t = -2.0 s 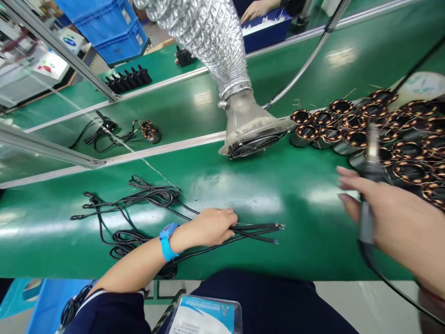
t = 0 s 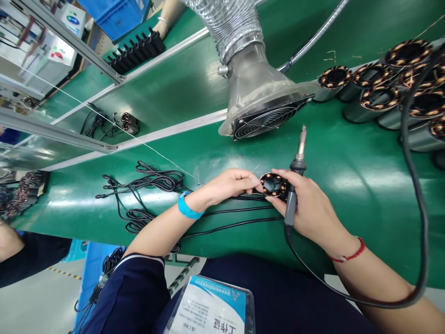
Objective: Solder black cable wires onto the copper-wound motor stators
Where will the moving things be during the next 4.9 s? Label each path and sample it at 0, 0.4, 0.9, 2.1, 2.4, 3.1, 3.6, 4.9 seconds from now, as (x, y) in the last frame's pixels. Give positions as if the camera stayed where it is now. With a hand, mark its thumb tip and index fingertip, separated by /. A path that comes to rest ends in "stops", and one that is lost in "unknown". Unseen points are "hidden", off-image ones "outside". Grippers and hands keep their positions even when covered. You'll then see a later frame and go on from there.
soldering iron: (294, 182) (292, 181) (339, 182) (308, 186) (327, 192) (323, 205) (323, 204) (289, 180)
copper-wound motor stator: (273, 185) (272, 187) (281, 174) stops
left hand: (264, 184)/(260, 193) (261, 193)/(259, 204) (260, 198)/(259, 199) (271, 192)/(265, 204) (262, 180)/(257, 184) (259, 172)/(256, 178) stops
right hand: (268, 194)/(271, 172) (267, 193)/(272, 168) (304, 183)/(314, 158) (273, 196)/(286, 169) (293, 185)/(301, 156) (306, 203)/(307, 187) (308, 203)/(307, 189) (269, 182)/(269, 156)

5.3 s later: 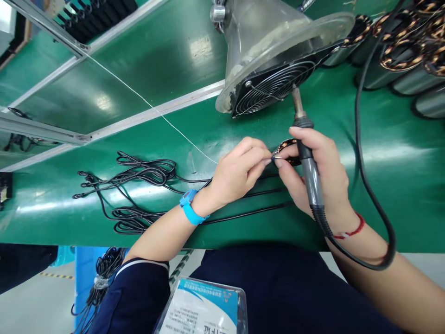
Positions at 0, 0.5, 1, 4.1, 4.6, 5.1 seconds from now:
soldering iron: (307, 158) (364, 203) (354, 215) hidden hidden hidden
left hand: (270, 159)/(271, 162) (269, 162)/(272, 167) (269, 164)/(270, 170) (271, 174)/(275, 177) stops
right hand: (278, 162)/(289, 127) (324, 196)/(355, 174) (326, 211)/(322, 196) unknown

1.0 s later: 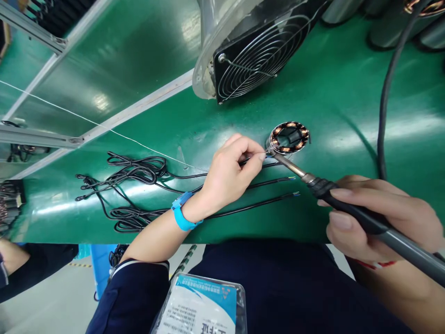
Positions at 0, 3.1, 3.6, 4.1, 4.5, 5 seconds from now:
soldering iron: (355, 212) hidden hidden hidden (339, 181) (298, 152)
copper-wound motor stator: (289, 139) (289, 139) (289, 139) (289, 139) (289, 139) (280, 145)
left hand: (260, 154)/(261, 161) (263, 165)/(266, 169) (263, 164)/(265, 170) (263, 163)/(265, 169) (263, 163)/(265, 167) (257, 156)/(250, 159)

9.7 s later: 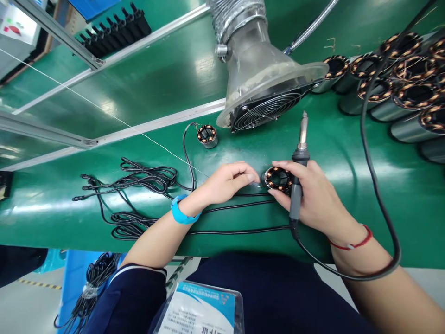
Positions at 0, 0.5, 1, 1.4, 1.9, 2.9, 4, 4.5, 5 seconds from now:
soldering iron: (298, 172) (298, 172) (334, 169) (343, 188) (317, 189) (345, 210) (334, 214) (330, 211) hidden
copper-wound motor stator: (277, 180) (277, 179) (284, 172) stops
left hand: (257, 176)/(259, 185) (267, 191)/(263, 197) (258, 196)/(259, 196) (262, 196)/(256, 196) (273, 185)/(264, 199) (262, 167)/(259, 172) (263, 165)/(262, 171) stops
right hand: (270, 188)/(270, 164) (270, 188)/(271, 163) (301, 178)/(310, 148) (296, 195)/(321, 165) (276, 195)/(294, 165) (314, 202)/(330, 184) (307, 207)/(315, 187) (306, 205)/(313, 183) unknown

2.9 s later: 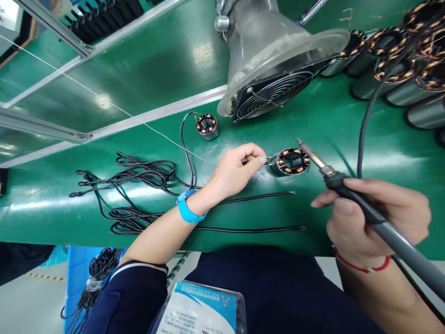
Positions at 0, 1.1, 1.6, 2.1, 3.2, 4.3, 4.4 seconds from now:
soldering iron: (362, 202) (348, 206) (344, 204) hidden (316, 168) hidden hidden
left hand: (266, 158)/(263, 164) (267, 156)/(266, 163) (267, 155)/(267, 162) (268, 155)/(267, 161) (270, 160)/(269, 166) (265, 172)/(266, 176) (265, 172)/(266, 175)
right hand: (325, 195)/(346, 174) (317, 200)/(327, 178) (315, 197)/(325, 174) unknown

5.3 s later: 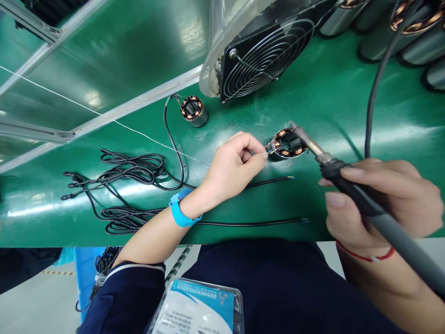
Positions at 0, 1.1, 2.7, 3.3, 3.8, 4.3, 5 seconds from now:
soldering iron: hidden (314, 167) hidden (369, 216) (353, 187) (348, 163) (311, 161)
copper-wound motor stator: (287, 145) (287, 145) (287, 145) (287, 145) (287, 145) (290, 144) (286, 165)
left hand: (262, 156)/(261, 159) (271, 153)/(271, 158) (264, 157)/(270, 161) (267, 154)/(270, 159) (266, 154)/(270, 158) (265, 155)/(268, 155) (273, 156)/(264, 162)

